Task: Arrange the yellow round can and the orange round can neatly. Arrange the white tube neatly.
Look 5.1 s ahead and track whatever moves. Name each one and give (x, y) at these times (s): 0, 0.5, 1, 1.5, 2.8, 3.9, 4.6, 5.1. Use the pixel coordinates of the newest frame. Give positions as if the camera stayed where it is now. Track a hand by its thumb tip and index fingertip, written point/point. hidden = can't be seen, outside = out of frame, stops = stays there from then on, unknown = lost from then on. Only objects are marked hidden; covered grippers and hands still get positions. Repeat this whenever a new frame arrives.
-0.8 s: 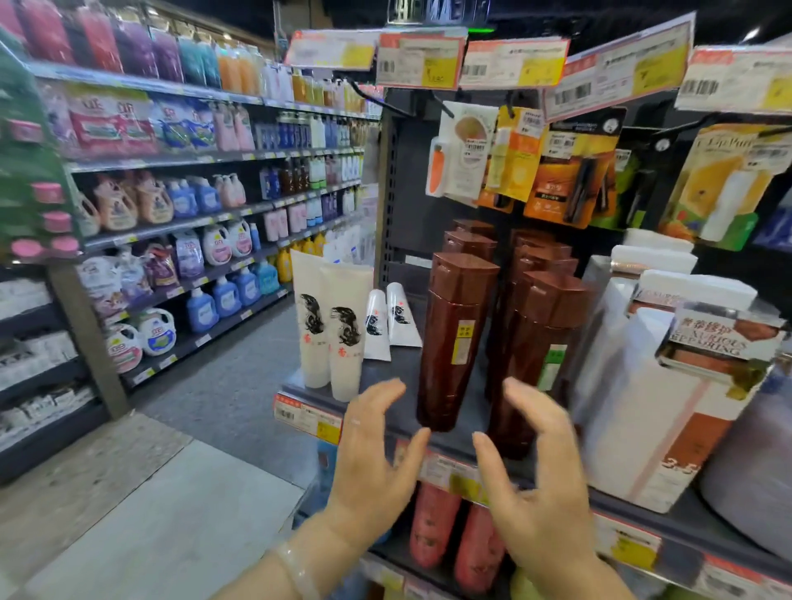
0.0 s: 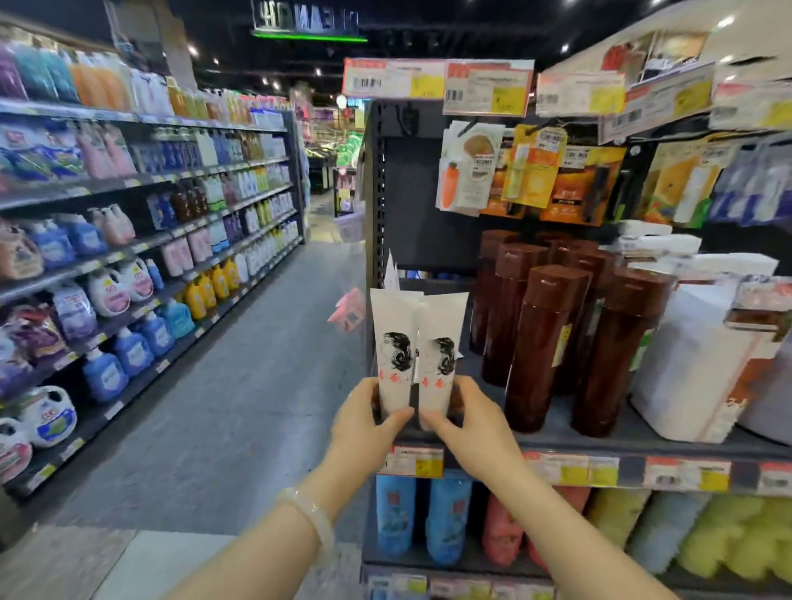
white tube with black print: (438, 356) (458, 360) (452, 356) stops
white tube with black print: (412, 319) (412, 319) (412, 319) (412, 319) (428, 319) (422, 273) (416, 279) (414, 280)
white tube with black print: (398, 335) (398, 335) (398, 335) (398, 335) (405, 324) (417, 292) stops
left hand: (409, 404)/(396, 383) (413, 410)/(397, 379) (335, 401)/(338, 367) (351, 366)/(358, 341) (420, 311)/(427, 317) (408, 286)/(423, 284) (398, 306)/(414, 286) (395, 306)/(412, 287)
right hand: (421, 410)/(436, 379) (431, 409)/(450, 374) (353, 399)/(349, 384) (323, 374)/(321, 354) (395, 314)/(387, 315) (395, 309)/(410, 299) (395, 313)/(404, 312) (396, 312)/(408, 316)

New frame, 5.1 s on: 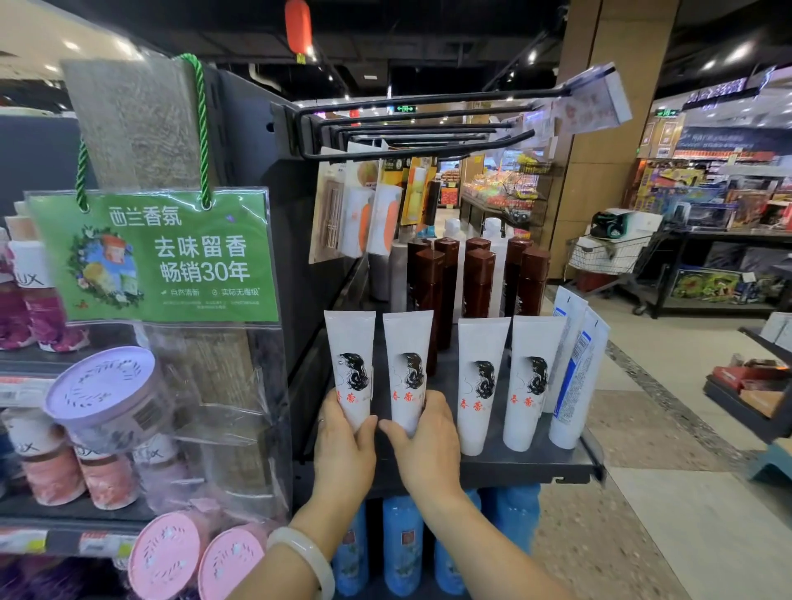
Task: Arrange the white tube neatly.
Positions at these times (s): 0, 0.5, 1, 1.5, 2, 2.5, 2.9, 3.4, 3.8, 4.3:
left hand: (371, 414)/(347, 381) (369, 415)/(324, 383) (496, 444)/(447, 398) (478, 430)/(456, 408) (482, 440)/(454, 405) (495, 438)/(461, 409) (658, 481)/(622, 441) (595, 435)/(544, 422) (578, 419)/(556, 404) (627, 410)/(585, 406)
right hand: (382, 418)/(411, 399) (384, 428)/(412, 395) (515, 456)/(548, 424) (499, 429)/(523, 404) (508, 437)/(534, 405) (540, 456)/(536, 452) (653, 472)/(669, 487) (623, 416)/(613, 403) (555, 397)/(537, 365) (574, 397)/(548, 366)

